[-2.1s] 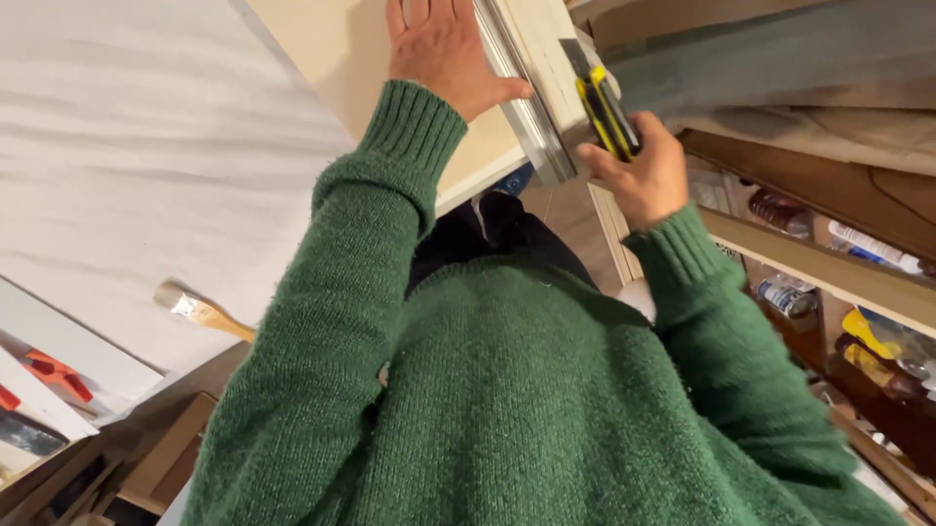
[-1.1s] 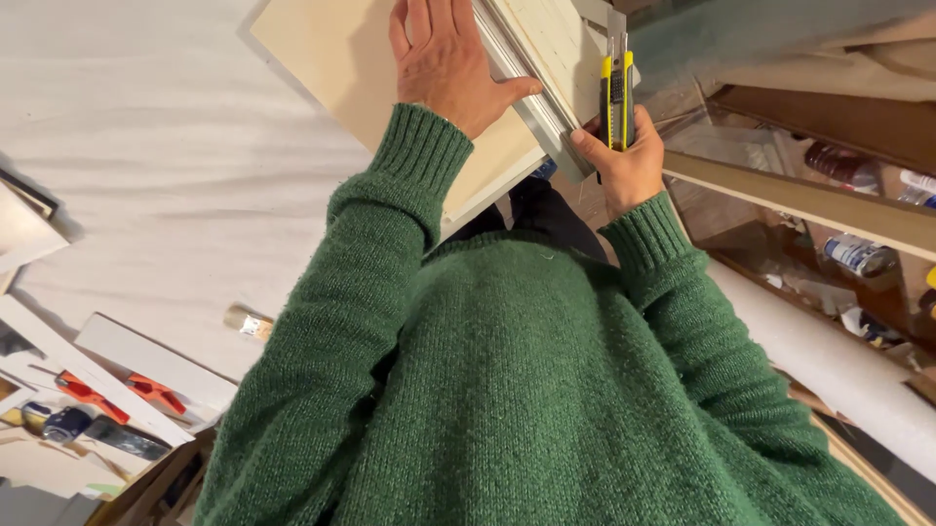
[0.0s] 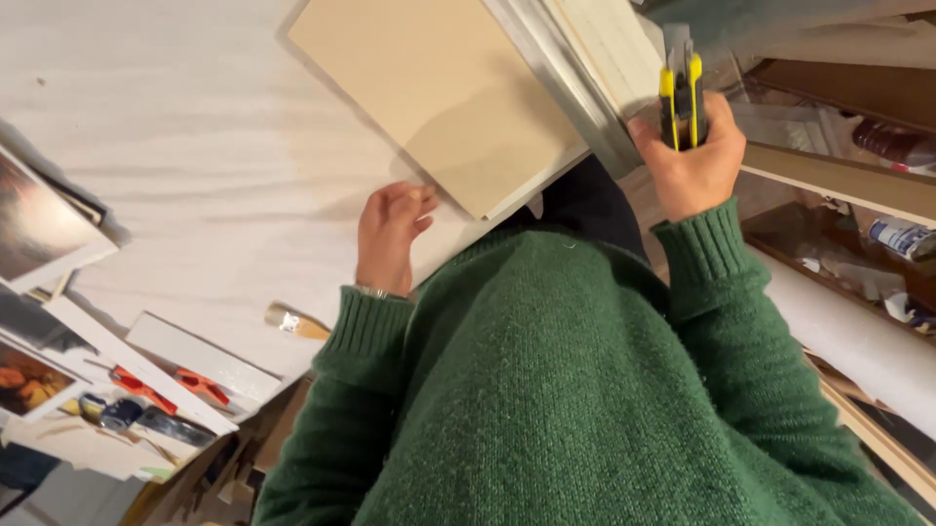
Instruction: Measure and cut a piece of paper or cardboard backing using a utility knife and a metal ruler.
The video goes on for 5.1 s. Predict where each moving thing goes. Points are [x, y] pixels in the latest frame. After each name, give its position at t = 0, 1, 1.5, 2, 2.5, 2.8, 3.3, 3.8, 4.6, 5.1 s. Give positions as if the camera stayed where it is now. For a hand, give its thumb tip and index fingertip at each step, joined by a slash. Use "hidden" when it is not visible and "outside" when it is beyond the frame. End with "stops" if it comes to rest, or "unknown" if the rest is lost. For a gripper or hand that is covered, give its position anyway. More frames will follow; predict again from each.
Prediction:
yellow and black utility knife: [680, 96] [588, 49] [638, 22] [674, 19] [709, 27] [701, 22] hidden hidden outside [605, 87]
metal ruler: [563, 70] [538, 58] [538, 58] [538, 58] [538, 58] [538, 58] [544, 47] [528, 39] [524, 36] [538, 53]
cream backing sheet: [439, 80] [384, 95] [402, 82] [416, 73] [400, 65] stops
left hand: [409, 191]/[406, 185] [379, 178]/[379, 179] [386, 166]/[387, 159] [394, 157]/[396, 150] [377, 162]/[371, 155] [471, 98]/[414, 48] [552, 56]/outside [560, 65]/outside [561, 68]/outside [561, 68]/outside
right hand: [637, 123]/[668, 117] [560, 96]/[573, 79] [598, 67]/[608, 49] [627, 62]/[639, 47] [659, 73]/[672, 60] [663, 65]/[684, 59] outside outside outside [644, 118]/[615, 75]

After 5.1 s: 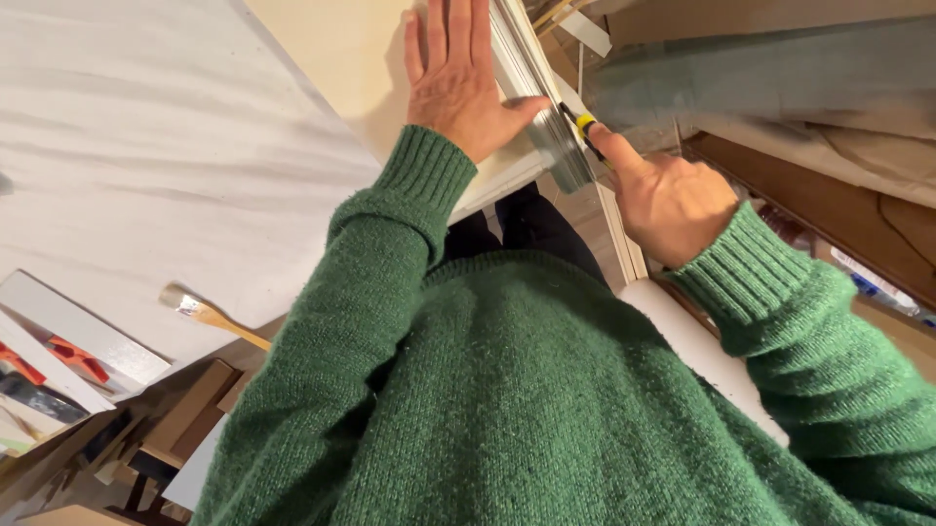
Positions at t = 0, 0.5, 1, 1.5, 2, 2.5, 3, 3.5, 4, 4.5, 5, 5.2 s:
yellow and black utility knife: [588, 131] [590, 138] [598, 153] [604, 156] [601, 162] [670, 235] outside outside [630, 205] [584, 20] [591, 54] [594, 67]
metal ruler: [532, 85] [527, 81] [527, 73] [540, 79] [539, 78] [530, 81] [521, 55] [505, 46] [536, 49] [528, 61] [523, 53] [528, 58]
left hand: [547, 103]/outside [545, 101]/outside [546, 99]/outside [551, 97]/outside [548, 99]/outside [545, 86]/outside [546, 90]/outside [546, 88]/outside [548, 82]/outside stops
right hand: [619, 168]/[599, 122] [633, 190]/[603, 133] [633, 210]/[611, 150] [643, 221]/[612, 155] [635, 224]/[612, 164] [689, 259]/[676, 226] outside outside [661, 209]/[641, 185] [595, 72]/[596, 6] outside outside

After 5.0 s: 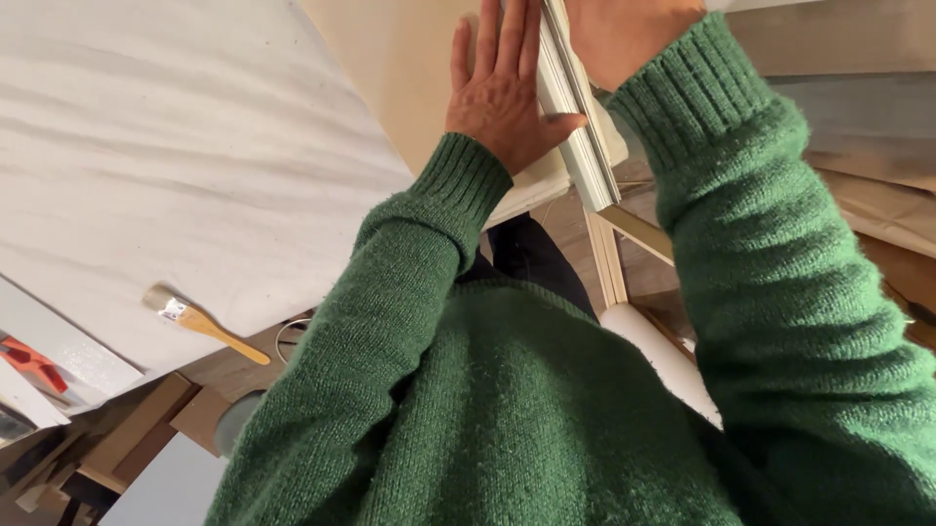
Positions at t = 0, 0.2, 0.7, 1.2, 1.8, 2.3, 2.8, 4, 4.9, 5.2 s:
yellow and black utility knife: [651, 110] [656, 122] [670, 153] [726, 137] [661, 122] [647, 40] hidden [760, 115] [657, 183] [666, 190]
metal ruler: [570, 99] [573, 104] [571, 104] [570, 107] [567, 113] [569, 108] [570, 104] [571, 98] [583, 88] [595, 90]
thin cream paper strip: hidden hidden hidden hidden hidden hidden hidden [644, 76] [332, 420] [390, 319]
left hand: [584, 121]/outside [587, 125]/outside [592, 125]/[531, 1] [591, 127]/[531, 6] [587, 128]/[525, 11] [588, 129]/[530, 7] [591, 125]/[529, 3] [583, 112]/outside [373, 430]/[354, 420] [392, 341]/[389, 354]
right hand: [598, 21]/outside [602, 45]/[598, 16] [663, 182]/[648, 139] [664, 178]/[699, 165] [624, 149]/[653, 133] [623, 68]/[651, 13] [593, 2]/[595, 11] [674, 144]/[709, 131] [636, 195]/[666, 175] [635, 209]/[660, 191]

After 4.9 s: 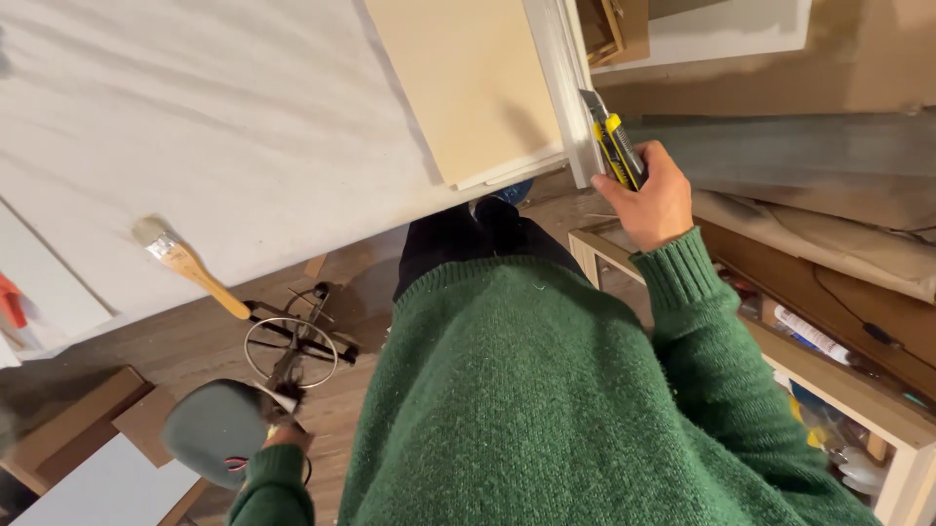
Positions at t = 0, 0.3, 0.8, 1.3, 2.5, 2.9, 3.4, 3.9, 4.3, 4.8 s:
yellow and black utility knife: [616, 146] [625, 162] [443, 204] [204, 141] stops
metal ruler: [563, 80] [572, 87] [397, 89] [104, 80] [83, 92] stops
cream backing sheet: [465, 70] [465, 70] [465, 70] [465, 70] [575, 2] [567, 10] [514, 64] [448, 77] [436, 69] [429, 71]
white-bordered photo of a child: hidden hidden hidden hidden hidden hidden [515, 89] [463, 85] [448, 61] [459, 51]
thin cream paper strip: [278, 399] [353, 290] hidden hidden hidden hidden hidden hidden hidden hidden
left hand: [321, 413]/[301, 402] [352, 311]/[347, 326] [404, 140]/[397, 106] [162, 185]/[145, 163] outside outside [378, 92]/[382, 71] [358, 167]/[356, 155] [365, 181]/[368, 171] [348, 155]/[349, 146]
right hand: [600, 180]/[629, 166] [599, 199]/[624, 185] [445, 239]/[465, 207] [363, 198]/[372, 182] [617, 136]/[638, 128] [621, 142]/[641, 136] [567, 218]/[565, 204] [577, 165]/[581, 135] [585, 101]/[588, 74] [604, 123]/[602, 113]

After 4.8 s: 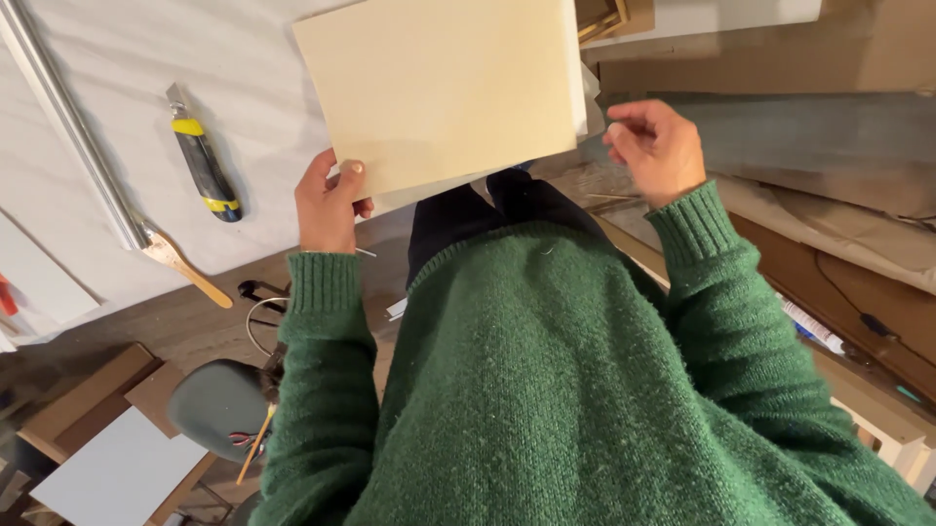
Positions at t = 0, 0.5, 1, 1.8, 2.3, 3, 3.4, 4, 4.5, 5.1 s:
cream backing sheet: [442, 88] [389, 50] [458, 78] [459, 218] [458, 218] [453, 206] [436, 115] [416, 58] stops
white-bordered photo of a child: [468, 76] [468, 76] [468, 76] [468, 76] [468, 76] [468, 76] [500, 66] [457, 49] stops
left hand: [354, 165]/[355, 155] [335, 149]/[340, 136] [356, 165]/[355, 137] [354, 216]/[339, 176] [340, 193]/[325, 171] [364, 223]/[362, 196] [336, 144]/[324, 109] [317, 77]/[310, 49] [309, 61]/[301, 30] [313, 65]/[303, 32]
right hand: [616, 130]/[614, 118] [627, 85]/[592, 104] [590, 82]/[583, 42] [554, 80]/[527, 121] [562, 68]/[540, 135] [558, 84]/[537, 101] [554, 168]/[549, 166] [549, 138]/[540, 155] [570, 139]/[574, 137] [560, 136]/[570, 120]

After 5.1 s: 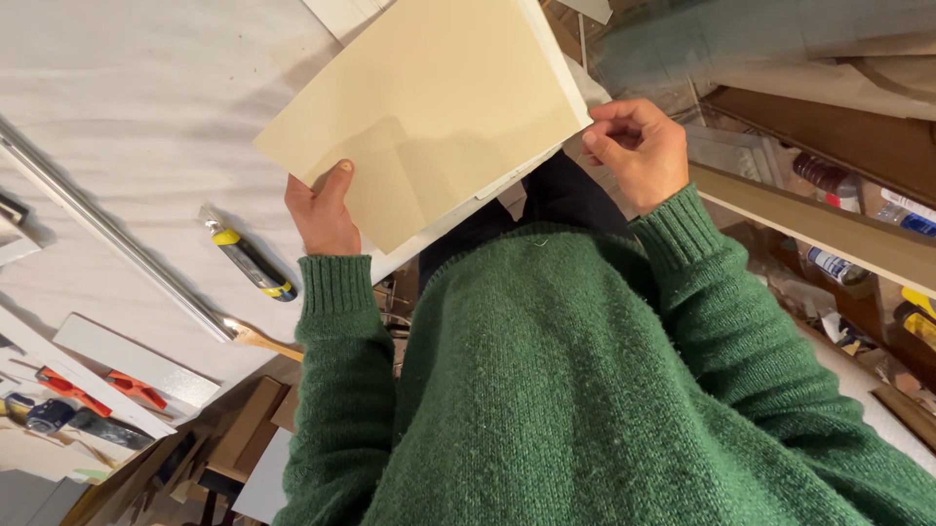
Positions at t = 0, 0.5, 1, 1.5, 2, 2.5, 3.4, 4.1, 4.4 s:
white-bordered photo of a child: [465, 96] [461, 100] [462, 100] [460, 105] [451, 112] [441, 115] stops
left hand: [346, 166]/[328, 140] [348, 166]/[330, 143] [349, 168]/[330, 142] [350, 169]/[332, 145] [332, 165]/[325, 166] [328, 172]/[319, 163] stops
right hand: [590, 136]/[596, 115] [586, 135]/[595, 117] [580, 133]/[593, 116] [576, 128]/[593, 115] [576, 126]/[594, 114] [573, 128]/[585, 114] [571, 124]/[586, 110] [572, 114]/[587, 99] [574, 116]/[590, 99]

